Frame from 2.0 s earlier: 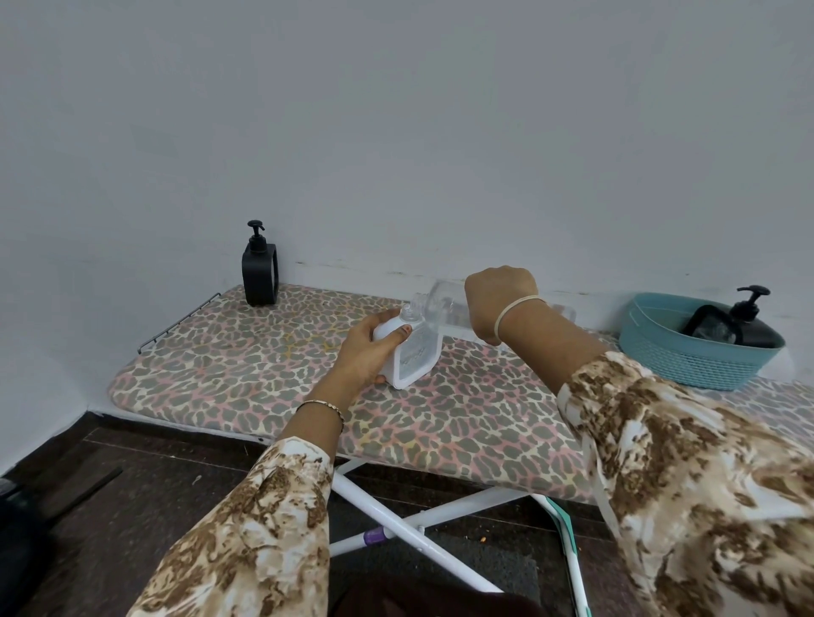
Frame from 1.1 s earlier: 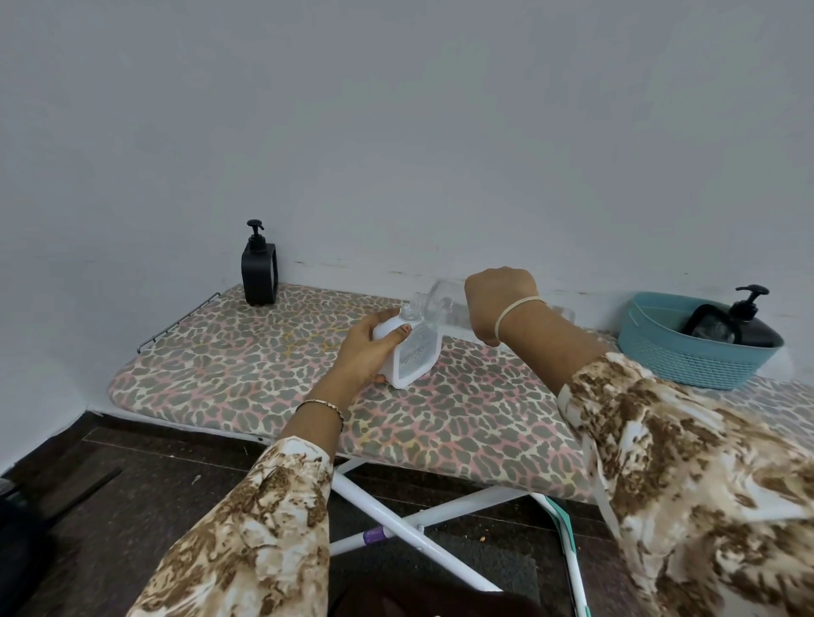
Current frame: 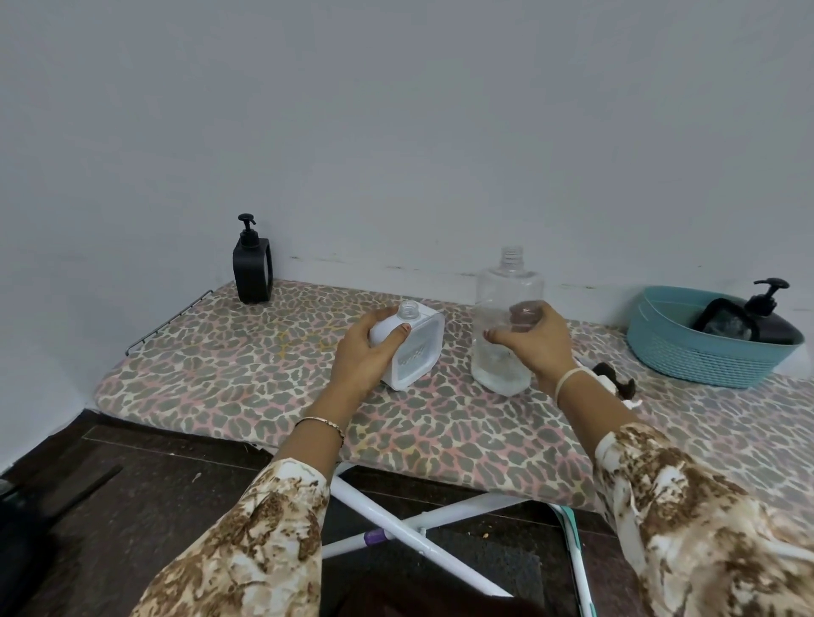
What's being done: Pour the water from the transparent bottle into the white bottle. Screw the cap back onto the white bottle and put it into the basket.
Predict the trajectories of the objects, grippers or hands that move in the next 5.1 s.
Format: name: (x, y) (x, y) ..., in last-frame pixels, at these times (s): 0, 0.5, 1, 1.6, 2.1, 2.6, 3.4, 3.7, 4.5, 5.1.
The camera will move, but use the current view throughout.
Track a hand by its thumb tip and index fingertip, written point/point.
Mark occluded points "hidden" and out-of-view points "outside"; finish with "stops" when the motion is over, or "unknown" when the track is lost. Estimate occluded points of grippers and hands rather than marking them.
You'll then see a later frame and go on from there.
white dispenser bottle: (411, 347) (411, 348) (417, 347) (417, 348) (416, 348) (416, 348) (414, 347) (412, 347) (415, 356) (421, 362)
white pump cap: (608, 385) (608, 385) (608, 385) (625, 397) (627, 396) (640, 332) (433, 232) (415, 237) (407, 297) (415, 308)
left hand: (405, 325)/(396, 311) (405, 325)/(397, 312) (415, 324)/(397, 311) (418, 324)/(396, 309) (417, 324)/(397, 311) (417, 326)/(397, 311) (418, 324)/(398, 310) (414, 325)/(401, 311) (421, 332)/(409, 313) (420, 344)/(416, 318)
right hand: (487, 332)/(512, 312) (484, 331)/(521, 313) (543, 368)/(587, 343) (598, 402)/(634, 398) (596, 388)/(616, 382) (609, 303)/(617, 302) (450, 212)/(453, 220) (429, 216)/(435, 225) (408, 307)/(422, 286) (420, 317)/(426, 293)

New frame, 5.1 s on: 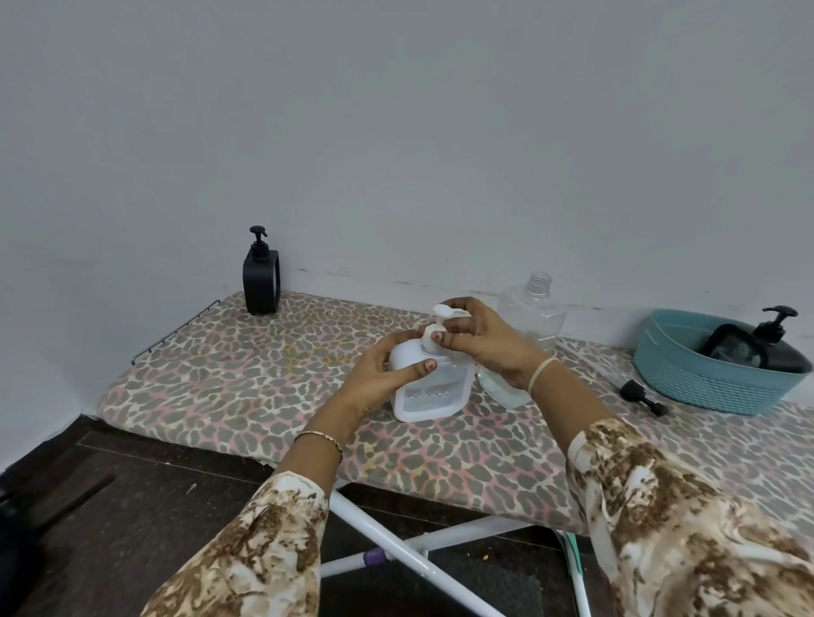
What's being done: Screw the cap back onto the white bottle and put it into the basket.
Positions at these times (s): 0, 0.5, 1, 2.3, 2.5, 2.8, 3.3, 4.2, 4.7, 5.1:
right hand: (431, 335)/(437, 311) (415, 338)/(421, 322) (434, 337)/(432, 319) (432, 337)/(435, 318) (423, 337)/(433, 321) (429, 339)/(426, 328) (423, 341)/(435, 328) (423, 338)/(435, 323) (428, 331)/(439, 319) (422, 339)/(435, 322)

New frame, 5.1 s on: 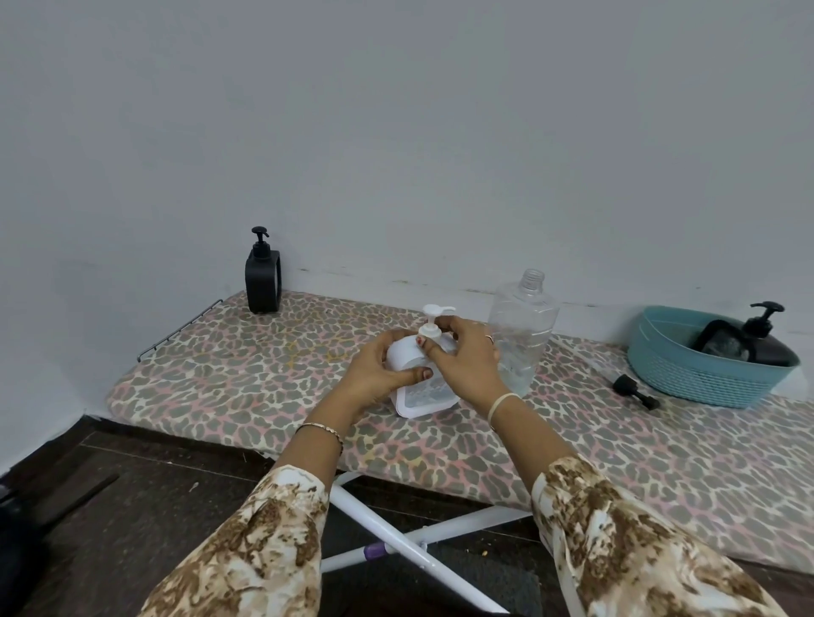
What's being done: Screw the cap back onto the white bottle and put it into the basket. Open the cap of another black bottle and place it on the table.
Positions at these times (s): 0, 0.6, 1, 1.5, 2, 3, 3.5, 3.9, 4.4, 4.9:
white dispenser bottle: (424, 379) (488, 393) (623, 375) (719, 304) (696, 327) (695, 339) (710, 340) stops
white pump cap: (430, 326) (501, 333) (646, 314) (760, 253) (724, 293) (725, 316) stops
left hand: (433, 370)/(416, 335) (488, 374)/(478, 337) (631, 346)/(602, 312) (682, 336)/(668, 315) (672, 344)/(670, 325) (654, 356)/(669, 331) (659, 365)/(660, 339) (553, 383)/(554, 367) (353, 380)/(344, 360) (279, 305)/(255, 291)
right hand: (420, 334)/(433, 319) (490, 383)/(486, 344) (624, 357)/(631, 326) (727, 277)/(755, 262) (702, 311)/(726, 305) (704, 332)/(742, 332) (709, 344)/(747, 332) (584, 387)/(607, 364) (409, 392)/(418, 363) (353, 345)/(359, 328)

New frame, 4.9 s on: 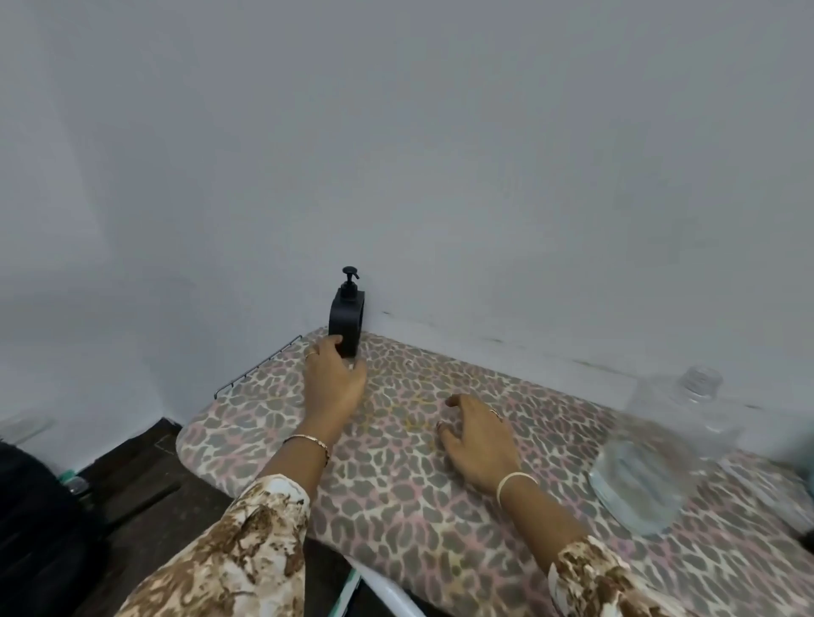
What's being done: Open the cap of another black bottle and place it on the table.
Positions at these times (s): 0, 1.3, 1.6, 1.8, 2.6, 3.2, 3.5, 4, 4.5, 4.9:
black dispenser bottle: (346, 323) (437, 394) (495, 444) (527, 473) (533, 483) (540, 487) (544, 488) (542, 487) (536, 485) (520, 474)
black pump cap: (348, 284) (443, 341) (522, 389) (573, 426) (572, 438) (582, 444) (589, 444) (574, 435) (578, 437) (554, 420)
left hand: (362, 359)/(339, 338) (429, 392)/(416, 369) (488, 452)/(480, 413) (520, 485)/(514, 440) (571, 490)/(552, 432) (577, 495)/(554, 437) (582, 493)/(557, 434) (575, 489)/(551, 429) (573, 488)/(547, 430) (553, 472)/(538, 417)
right hand: (440, 418)/(447, 397) (455, 377)/(468, 348) (503, 402)/(518, 391) (545, 428)/(565, 427) (553, 433)/(571, 428) (553, 455)/(560, 440) (553, 448)/(583, 450) (540, 438)/(550, 429) (541, 445)/(581, 449) (538, 426)/(564, 422)

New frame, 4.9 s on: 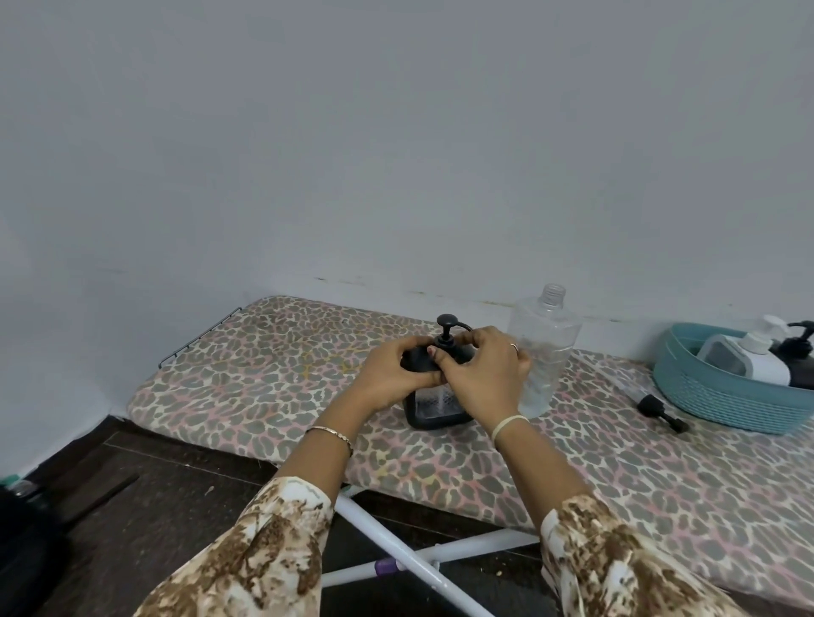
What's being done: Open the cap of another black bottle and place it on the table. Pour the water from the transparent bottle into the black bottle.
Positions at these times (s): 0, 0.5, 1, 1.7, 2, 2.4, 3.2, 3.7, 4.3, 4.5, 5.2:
black dispenser bottle: (436, 391) (437, 393) (437, 395) (436, 395) (436, 396) (435, 397) (440, 395) (449, 397) (463, 392) stops
black pump cap: (446, 336) (446, 342) (444, 343) (445, 345) (444, 344) (442, 345) (445, 342) (549, 328) (698, 401) (643, 419) (606, 425)
left hand: (447, 374)/(438, 338) (446, 381)/(438, 347) (448, 376)/(438, 348) (448, 378)/(434, 346) (448, 378)/(435, 348) (444, 381)/(434, 350) (452, 377)/(435, 348) (461, 374)/(438, 348) (473, 367)/(442, 344) stops
right hand: (434, 342)/(456, 338) (420, 360)/(439, 343) (422, 358)/(436, 330) (434, 364)/(449, 334) (427, 357)/(456, 334) (419, 354)/(440, 347) (433, 357)/(445, 344) (523, 320)/(539, 297) (653, 375)/(673, 383) (611, 410)/(635, 409) (569, 401)/(606, 391)

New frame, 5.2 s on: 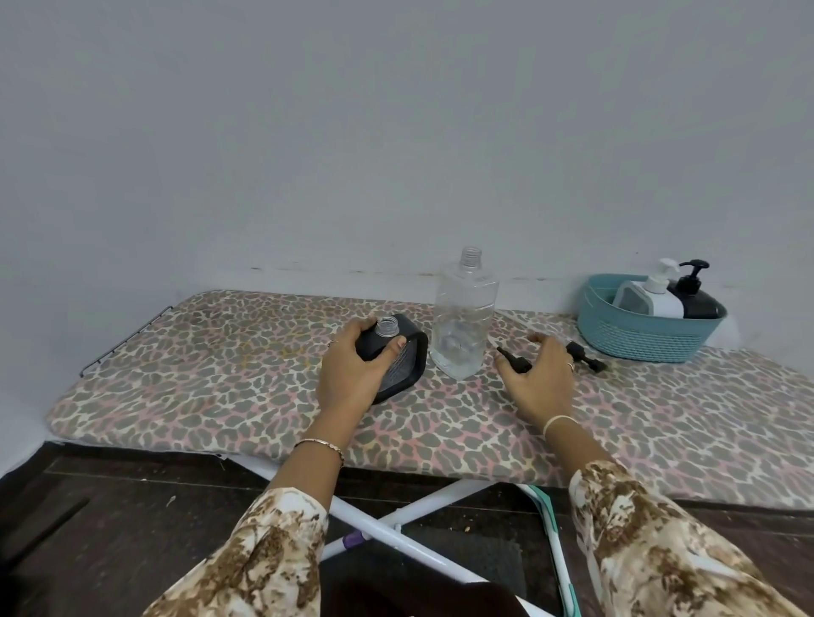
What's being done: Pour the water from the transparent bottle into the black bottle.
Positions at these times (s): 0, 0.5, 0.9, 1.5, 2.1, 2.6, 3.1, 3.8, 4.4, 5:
transparent plastic bottle: (463, 317) (460, 315) (456, 313) (432, 311) (437, 331) (435, 330) (438, 323) (443, 317) stops
black dispenser bottle: (396, 357) (391, 357) (392, 356) (365, 345) stops
left hand: (401, 337)/(376, 320) (394, 352)/(375, 318) (391, 362)/(372, 318) (369, 343)/(337, 308) (374, 348)/(342, 311) (372, 350)/(341, 309) (370, 355)/(341, 309) stops
right hand: (496, 355)/(530, 342) (441, 330)/(475, 313) (436, 321)/(462, 309) (430, 334)/(440, 296) (448, 353)/(437, 309) (450, 345)/(428, 304) (460, 327)/(431, 298) (457, 313)/(433, 296) stops

